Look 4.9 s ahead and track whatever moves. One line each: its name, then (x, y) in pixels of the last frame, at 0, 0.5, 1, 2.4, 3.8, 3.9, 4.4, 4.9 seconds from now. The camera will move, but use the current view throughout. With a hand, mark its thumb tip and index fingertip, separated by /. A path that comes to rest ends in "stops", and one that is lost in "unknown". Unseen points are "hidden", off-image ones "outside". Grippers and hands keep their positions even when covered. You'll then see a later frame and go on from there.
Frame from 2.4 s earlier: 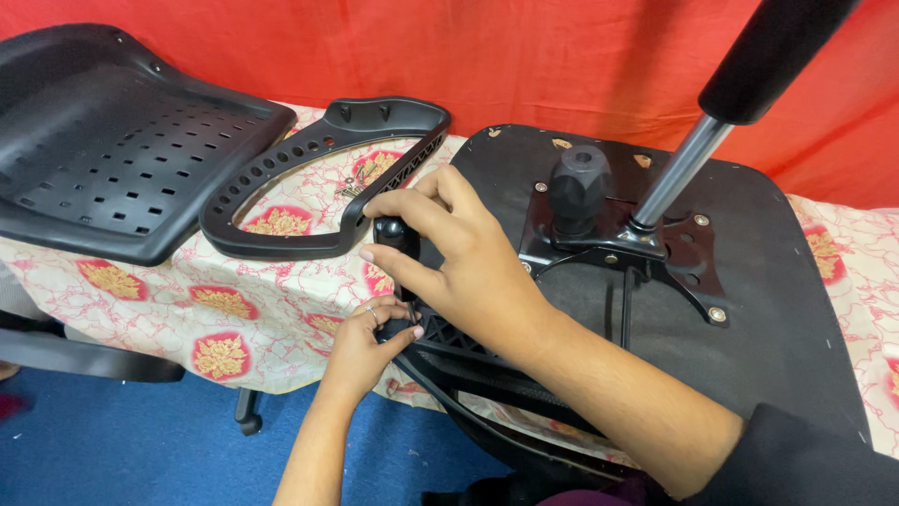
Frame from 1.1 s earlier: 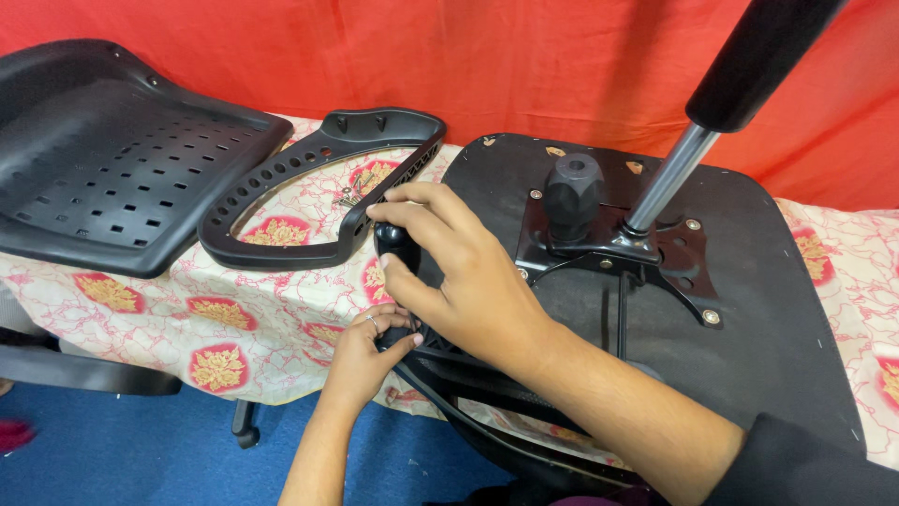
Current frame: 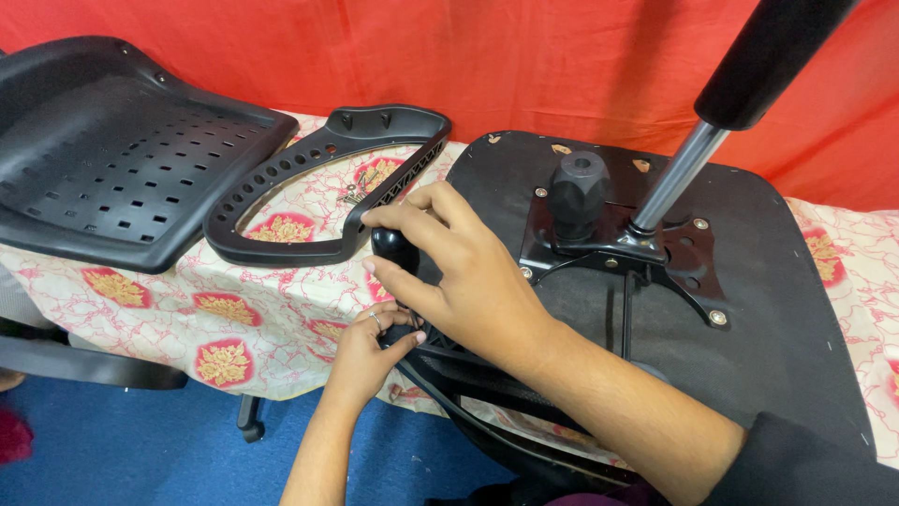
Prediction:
black-handled screwdriver: (398, 254) (398, 260) (401, 258) (388, 253) (389, 259) (388, 258) (413, 244) (401, 249)
right hand: (378, 273)/(370, 222) (379, 270)/(373, 226) (384, 263)/(374, 219) (375, 260)/(362, 210) (389, 266)/(369, 215) (385, 272)/(368, 220) (393, 238)/(408, 192) (393, 254)/(380, 203)

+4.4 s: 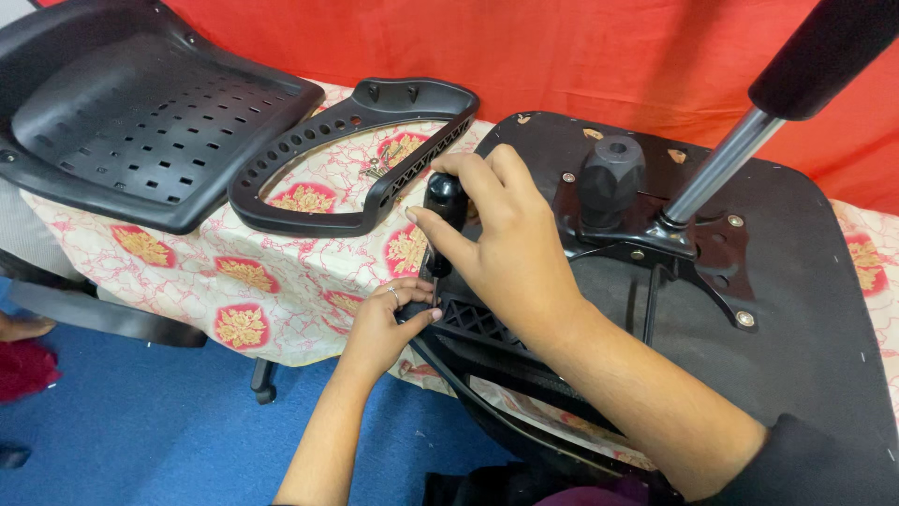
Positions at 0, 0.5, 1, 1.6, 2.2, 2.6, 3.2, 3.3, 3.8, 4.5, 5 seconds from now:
black-handled screwdriver: (442, 222) (431, 227) (431, 220) (429, 225) (417, 217) (437, 218) (428, 222) (424, 226) (425, 229) (412, 227) (427, 213)
right hand: (422, 215)/(441, 168) (422, 231)/(413, 177) (410, 216)/(426, 167) (415, 218)/(411, 164) (414, 223)/(405, 165) (419, 208)/(432, 161) (418, 233)/(398, 155) (430, 225)/(396, 154) (405, 223)/(401, 174) (396, 235)/(384, 182) (418, 223)/(423, 152)

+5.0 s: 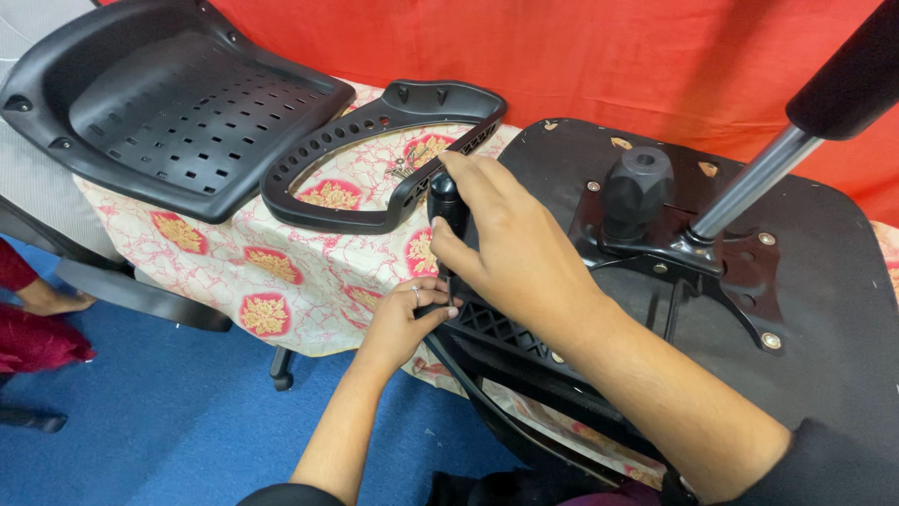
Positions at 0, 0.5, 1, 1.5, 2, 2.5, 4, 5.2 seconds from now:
black-handled screwdriver: (447, 218) (433, 232) (446, 218) (434, 229) (447, 214) (437, 222) stops
right hand: (437, 227)/(446, 157) (416, 240)/(414, 186) (419, 214)/(449, 166) (410, 230)/(415, 184) (419, 210)/(446, 158) (431, 225)/(412, 163) (434, 228)/(429, 173) (425, 217)/(427, 172)

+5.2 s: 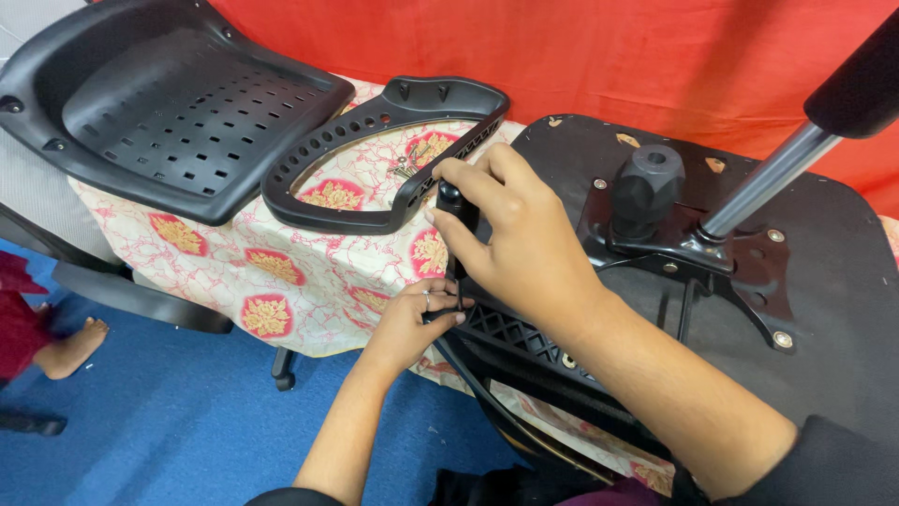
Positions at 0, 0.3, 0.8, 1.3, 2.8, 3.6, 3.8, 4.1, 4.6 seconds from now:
black-handled screwdriver: (455, 228) (472, 214) (439, 233) (447, 220) (469, 217) (473, 216) (479, 225) (564, 226) (614, 241)
left hand: (460, 322)/(468, 302) (460, 319)/(467, 301) (459, 318)/(458, 302) (457, 319)/(466, 301) (458, 318)/(467, 298) (459, 318)/(468, 299) (461, 323)/(463, 295) (461, 349)/(458, 275) (460, 348)/(457, 288)
right hand: (438, 220)/(440, 174) (450, 206)/(481, 159) (432, 247)/(416, 185) (436, 227)/(434, 159) (451, 201)/(467, 156) (453, 211)/(474, 163) (449, 217)/(486, 175) (560, 188)/(586, 165) (617, 210)/(638, 187)

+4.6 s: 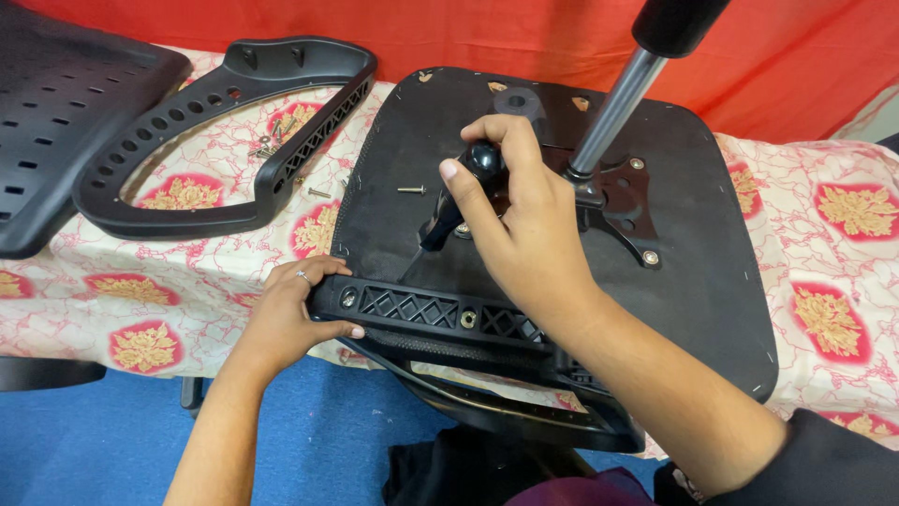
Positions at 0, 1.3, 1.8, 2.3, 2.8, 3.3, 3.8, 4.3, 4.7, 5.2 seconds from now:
black-handled screwdriver: (455, 201) (519, 191) (551, 192) (559, 209) (569, 217) (568, 222) (574, 227) (593, 226) (563, 262) (560, 261)
silver screw: (319, 193) hidden (462, 253) (507, 290) (510, 304) (499, 310) (505, 311) (510, 315) stops
left hand: (355, 335)/(341, 274) (320, 210)/(321, 207) (427, 273)/(430, 256) (477, 308)/(486, 285) (481, 318)/(488, 304) (480, 319)/(472, 301) (477, 320)/(468, 303) (474, 325)/(471, 308) (466, 326)/(465, 306) (464, 323)/(463, 305)
right hand: (449, 168)/(468, 141) (515, 172)/(526, 143) (555, 166)/(569, 139) (562, 187)/(575, 161) (575, 188)/(587, 160) (574, 188)/(584, 154) (577, 192)/(591, 158) (610, 222)/(597, 136) (548, 282)/(539, 215) (546, 281)/(538, 224)

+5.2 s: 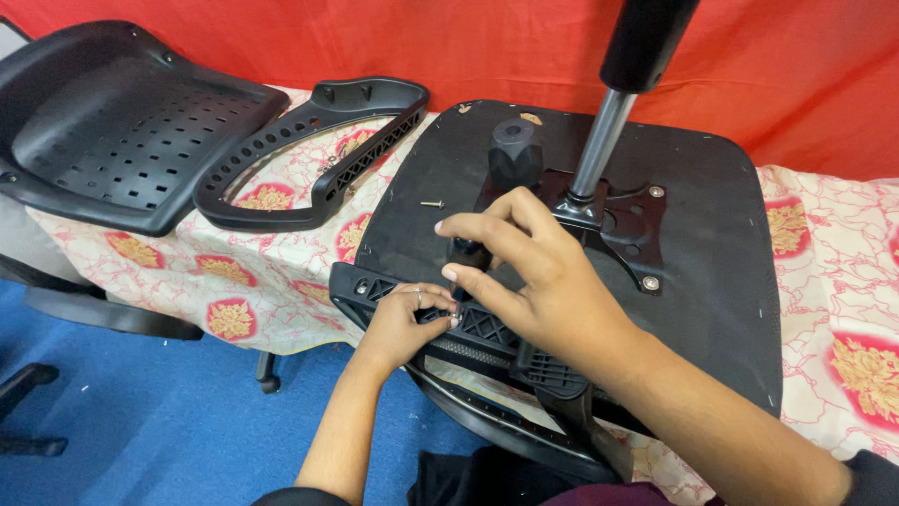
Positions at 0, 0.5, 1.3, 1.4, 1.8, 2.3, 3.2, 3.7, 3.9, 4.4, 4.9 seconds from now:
black-handled screwdriver: (465, 260) (455, 263) (434, 253) (442, 246) (448, 247) (448, 250) (439, 258) (431, 256) (427, 257) (444, 246) (446, 268)
left hand: (450, 325)/(452, 309) (447, 322)/(454, 306) (451, 326)/(449, 306) (448, 326)/(449, 307) (450, 326)/(448, 310) (445, 322)/(449, 309) (443, 315)/(444, 305) (443, 316)/(446, 301) (447, 322)/(449, 298) (447, 318)/(446, 295) (444, 304)/(436, 293)
right hand: (454, 277)/(444, 227) (442, 276)/(434, 228) (419, 273)/(405, 218) (437, 270)/(420, 212) (428, 252)/(426, 207) (445, 259)/(427, 203) (422, 272)/(422, 220) (420, 266)/(415, 215) (406, 271)/(406, 224) (427, 257)/(425, 211) (429, 284)/(417, 227)

